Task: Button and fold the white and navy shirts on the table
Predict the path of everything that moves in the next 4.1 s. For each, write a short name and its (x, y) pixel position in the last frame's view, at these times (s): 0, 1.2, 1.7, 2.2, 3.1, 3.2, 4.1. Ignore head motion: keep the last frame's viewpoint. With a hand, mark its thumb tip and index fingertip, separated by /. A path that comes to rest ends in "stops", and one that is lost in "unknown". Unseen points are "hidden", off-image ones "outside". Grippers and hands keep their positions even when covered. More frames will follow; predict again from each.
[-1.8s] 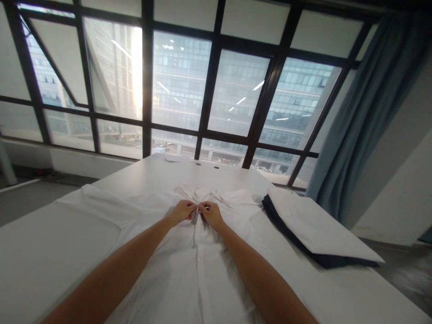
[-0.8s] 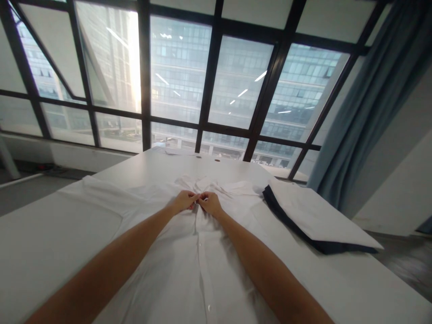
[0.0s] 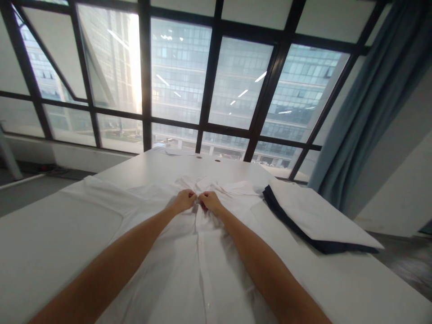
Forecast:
white button-up shirt: (200, 248) (194, 231) (196, 229) (197, 229) (198, 223) (199, 226) (206, 221)
right hand: (200, 197)/(200, 203) (332, 168)/(356, 164) (231, 201)/(232, 195) (217, 181)/(214, 176) (219, 172)/(219, 168) (218, 176)/(220, 167) (223, 186)/(230, 182)

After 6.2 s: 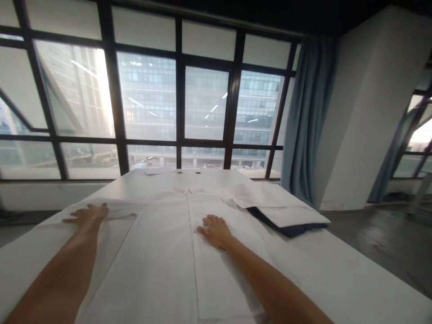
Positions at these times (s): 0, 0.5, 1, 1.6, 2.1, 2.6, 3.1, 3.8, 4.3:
white button-up shirt: (186, 234) (185, 234) (190, 239) (192, 240) (198, 233) (202, 236) (204, 237) (203, 226) (203, 226)
left hand: (119, 199)/(113, 198) (126, 182)/(130, 184) (168, 214)/(168, 207) (147, 216)/(154, 217) (178, 201)/(182, 201) (175, 198)/(173, 192) (172, 205)/(170, 200) (174, 196)/(170, 192) (173, 218)/(172, 208)

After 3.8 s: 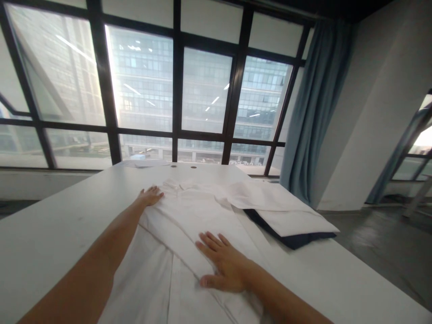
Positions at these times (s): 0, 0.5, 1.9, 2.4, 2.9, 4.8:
white button-up shirt: (181, 236) (181, 236) (173, 252) (175, 250) (155, 260) (148, 319)
left hand: (162, 194)/(159, 189) (156, 222)/(157, 209) unknown
right hand: (201, 291)/(196, 244) (203, 272)/(202, 240) (263, 192)/(272, 195) (277, 196)/(283, 195) (225, 172)/(232, 160) (219, 231)/(222, 228)

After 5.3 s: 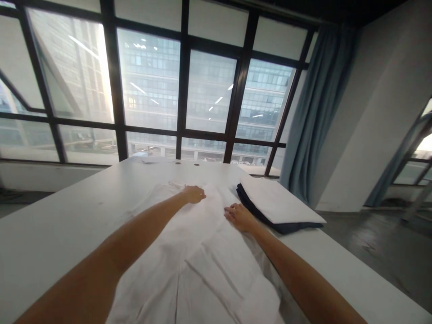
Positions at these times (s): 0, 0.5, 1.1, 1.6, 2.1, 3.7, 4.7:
white button-up shirt: (189, 241) (195, 235) (195, 236) (202, 235) (197, 236) (185, 218) (199, 217)
left hand: (205, 196)/(203, 196) (214, 193)/(214, 189) (214, 193)/(215, 193) (215, 184)/(215, 185) (214, 202)/(211, 196) (130, 229)/(116, 231) (181, 248)/(186, 239)
right hand: (226, 214)/(225, 211) (228, 212)/(231, 214) (230, 214)/(229, 209) (237, 209)/(236, 209) (222, 217)/(223, 207) (238, 221)/(248, 217) (248, 225)/(245, 224)

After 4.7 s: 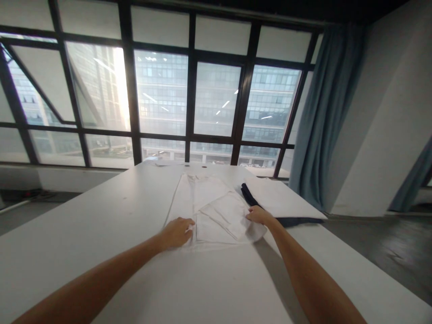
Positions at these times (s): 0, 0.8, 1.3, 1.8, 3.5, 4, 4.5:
white button-up shirt: (206, 209) (197, 211) (195, 210) (195, 223) (207, 218) (203, 221) (194, 227)
left hand: (191, 231)/(195, 226) (182, 233)/(187, 219) (182, 238)/(188, 220) (184, 237)/(189, 232) unknown
right hand: (250, 218)/(248, 218) (213, 219)/(209, 211) (203, 218)/(202, 214) (209, 238)/(206, 226) (209, 230)/(212, 215) (213, 222)/(213, 214) (211, 217)/(212, 209)

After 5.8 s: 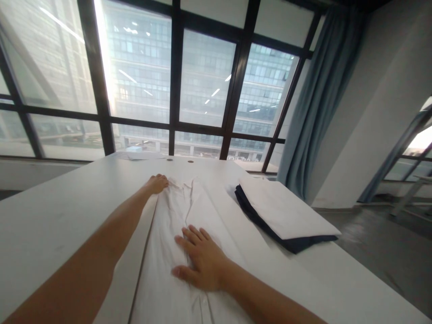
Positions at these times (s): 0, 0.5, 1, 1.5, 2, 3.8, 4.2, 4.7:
white button-up shirt: (188, 241) (188, 237) (185, 249) (182, 234) (179, 250) (184, 277) (167, 259) (171, 235)
left hand: (168, 185)/(170, 186) (168, 182)/(168, 183) (178, 215)/(178, 203) (175, 204)/(174, 198) (160, 322)/(160, 302) (76, 302)/(99, 301) (124, 225)/(115, 248) (144, 200)/(142, 204)
right hand: (174, 273)/(176, 237) (192, 248)/(186, 242) (180, 274)/(179, 254) (184, 245)/(188, 234) unknown

